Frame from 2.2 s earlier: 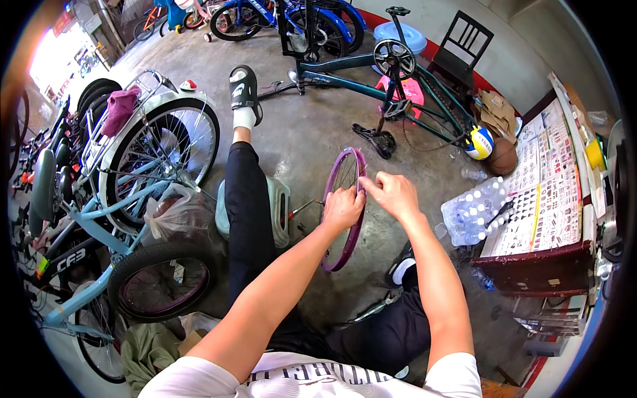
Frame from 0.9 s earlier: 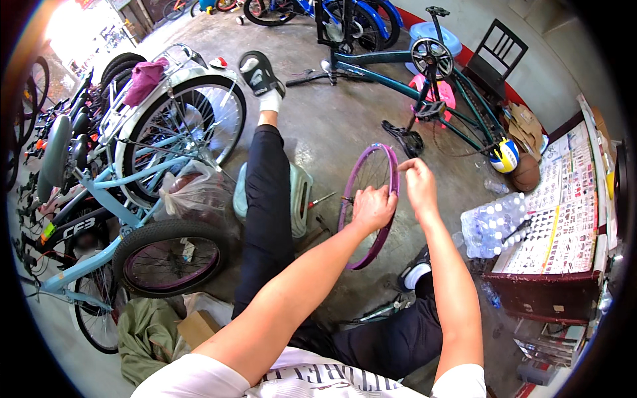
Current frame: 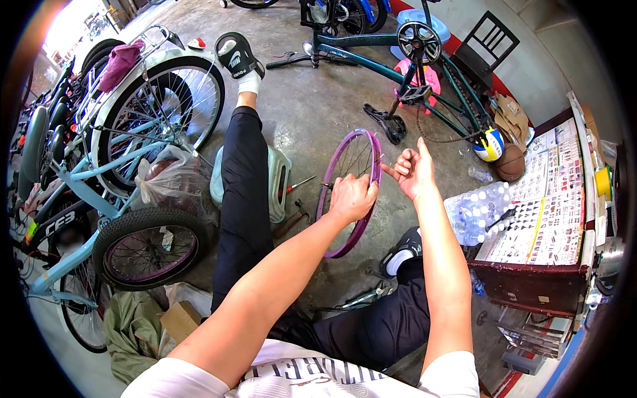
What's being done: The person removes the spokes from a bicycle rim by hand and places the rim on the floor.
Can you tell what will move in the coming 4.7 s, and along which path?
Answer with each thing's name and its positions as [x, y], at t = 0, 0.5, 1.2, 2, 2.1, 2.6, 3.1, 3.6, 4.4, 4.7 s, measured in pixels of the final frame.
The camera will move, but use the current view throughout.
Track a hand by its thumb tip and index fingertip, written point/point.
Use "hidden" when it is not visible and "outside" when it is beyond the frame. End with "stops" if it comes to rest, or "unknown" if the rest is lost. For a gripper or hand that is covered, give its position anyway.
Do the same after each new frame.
purple bicycle rim: [348, 193] [348, 195] [347, 195] [344, 202] [342, 202] [343, 202] [341, 202] [341, 201] [338, 194] [331, 184]
left hand: [375, 185]/[366, 189] [374, 190]/[365, 194] [372, 189]/[364, 194] [368, 212]/[356, 214] [366, 211]/[354, 213] unknown
right hand: [422, 137]/[410, 158] [375, 151]/[383, 144] [386, 152]/[386, 147] [376, 145]/[378, 140] [375, 145]/[377, 141] [375, 145]/[376, 144] [372, 144]/[373, 141] [370, 142]/[373, 140] [411, 142]/[403, 142] [388, 210]/[385, 214]

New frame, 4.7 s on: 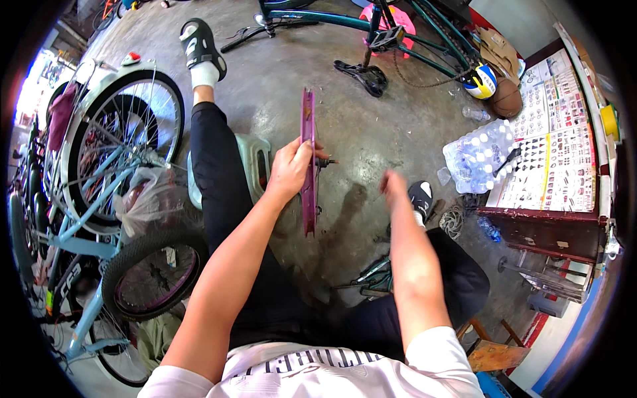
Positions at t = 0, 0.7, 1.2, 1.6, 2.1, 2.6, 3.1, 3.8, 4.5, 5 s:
purple bicycle rim: [310, 162] [304, 147] [308, 157] [324, 178] [332, 200] [330, 167] [327, 158] [323, 164] [323, 164] [318, 167]
black wheel hub with spokes: [320, 162] [320, 148] [319, 155] [311, 178] [325, 207] [321, 177] [321, 167] [321, 161] [319, 150] [324, 156]
left hand: [306, 142]/[315, 147] [295, 143]/[309, 148] [306, 147]/[316, 152] [343, 185]/[342, 187] [348, 236]/[344, 225] [341, 234]/[342, 211] [338, 225]/[340, 200] [325, 168]/[324, 152] [325, 158]/[321, 153] [325, 161]/[324, 152]
right hand: [386, 170]/[382, 174] [374, 178]/[374, 174] [378, 170]/[381, 165] [387, 119]/[385, 117] [349, 136]/[350, 149] [339, 147]/[347, 140] [332, 162]/[340, 143] [326, 168]/[339, 148] [326, 177]/[346, 164] [322, 178]/[345, 170]

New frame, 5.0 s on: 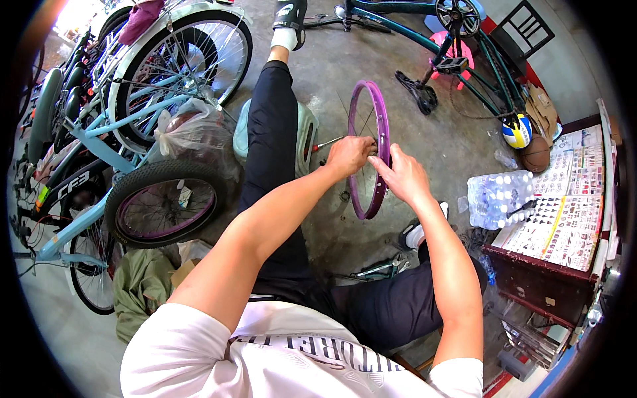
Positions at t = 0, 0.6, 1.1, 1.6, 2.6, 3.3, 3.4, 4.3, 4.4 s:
black wheel hub with spokes: [372, 145] [367, 146] [360, 138] [379, 144] [380, 147] [367, 140] [374, 143] stops
left hand: [372, 149]/[372, 142] [369, 153]/[364, 149] [353, 150]/[348, 146] [364, 153]/[361, 145] [377, 127]/[389, 144] [399, 149]/[388, 143] [404, 156]/[393, 146] [407, 162]/[394, 152] [408, 164]/[395, 153]
right hand: [372, 159]/[391, 160] [367, 164]/[393, 166] [378, 155]/[397, 172] [391, 162]/[411, 167] [375, 172]/[397, 175] [405, 160]/[420, 156] [411, 147]/[427, 143] [401, 138]/[409, 131] [401, 134]/[407, 127]

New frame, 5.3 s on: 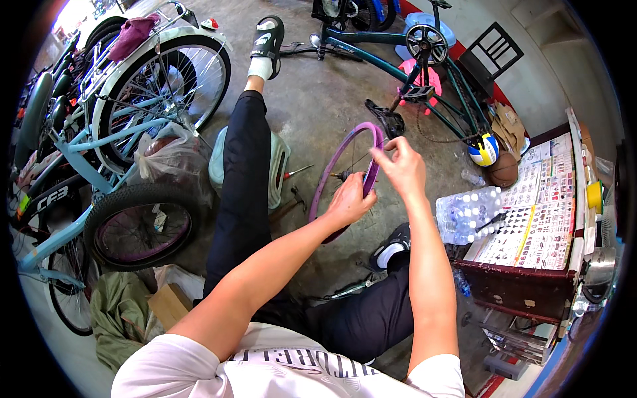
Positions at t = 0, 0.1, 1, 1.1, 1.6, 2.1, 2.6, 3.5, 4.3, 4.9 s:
purple bicycle rim: [344, 182] [347, 181] [341, 178] [341, 177] [340, 178] [342, 181] [344, 183] [340, 182] [337, 169] [340, 158]
black wheel hub with spokes: [342, 177] [344, 177] [336, 173] [335, 173] [333, 174] [336, 177] [339, 179] [334, 178] [352, 162] [354, 158]
left hand: [371, 191]/[362, 178] [371, 191]/[362, 180] [363, 186]/[355, 174] [362, 186]/[355, 175] [359, 185]/[352, 173] [361, 192]/[354, 179] [364, 198]/[357, 182] [360, 195]/[352, 179] [343, 165]/[339, 159] [332, 166]/[336, 157]
right hand: [376, 150]/[389, 152] [366, 156]/[384, 151] [358, 148]/[367, 143] [359, 146]/[368, 143] [396, 125]/[390, 127] [368, 131]/[378, 131] [374, 135]/[380, 132] [371, 138]/[370, 133] [400, 200]/[394, 202] [372, 218]/[371, 216]

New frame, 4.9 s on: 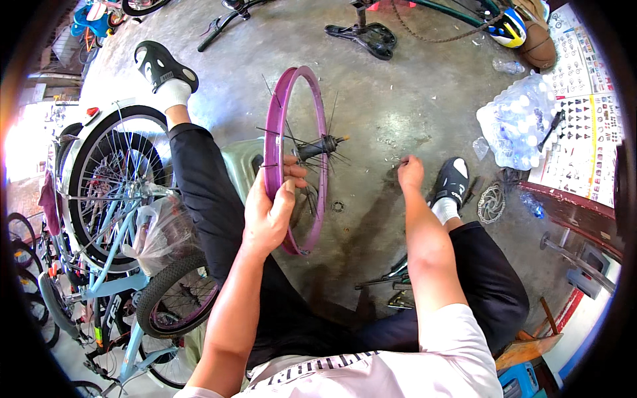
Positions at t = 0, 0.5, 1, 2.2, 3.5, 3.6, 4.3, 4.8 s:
purple bicycle rim: [296, 160] [296, 167] [299, 178] [317, 176] [314, 173] [315, 173] [333, 157] [348, 165]
black wheel hub with spokes: [317, 147] [317, 147] [310, 161] [324, 168] [316, 140] [317, 139] [306, 143] [286, 160]
left hand: [287, 183]/[292, 161] [297, 172]/[299, 154] [307, 166]/[298, 156] [328, 185]/[333, 158] [331, 163]/[331, 157] [333, 164]/[333, 157] [300, 154]/[308, 152] [270, 153]/[278, 151]
right hand: [404, 163]/[403, 161] [391, 151]/[395, 140] [321, 191]/[345, 182] [332, 168]/[348, 163] [352, 173]/[364, 172] [352, 173]/[365, 172] [373, 135]/[370, 141] [392, 134]/[388, 145]

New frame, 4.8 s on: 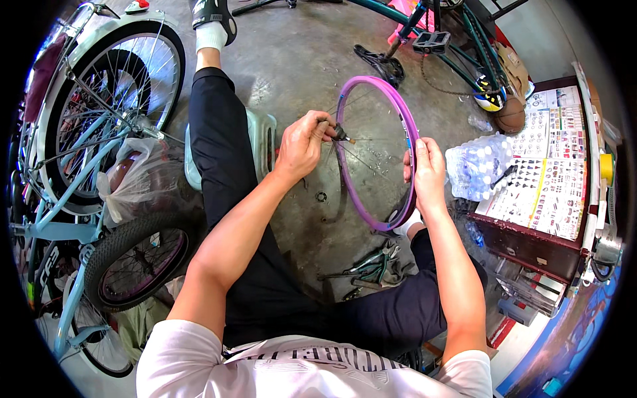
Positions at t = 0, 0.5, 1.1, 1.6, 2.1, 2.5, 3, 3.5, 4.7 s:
purple bicycle rim: [377, 153] [404, 145] [452, 154] [461, 160] [460, 155] [461, 151] [460, 148] [460, 148] [461, 158]
black wheel hub with spokes: [336, 132] [339, 119] [326, 105] [333, 113] stops
left hand: [326, 122]/[331, 123] [317, 117]/[332, 117] [305, 108]/[322, 114] [310, 113]/[324, 118] [308, 113]/[322, 118] [310, 113]/[324, 118] [311, 113]/[325, 119] [311, 112]/[326, 118] [308, 108]/[322, 114]
right hand: [420, 140]/[411, 147] [452, 135]/[443, 142] [481, 142]/[483, 148] [486, 164]/[499, 163] [483, 164]/[497, 162] [482, 162]/[496, 163] [484, 163]/[496, 165] [486, 167]/[495, 168] [488, 193]/[498, 186]

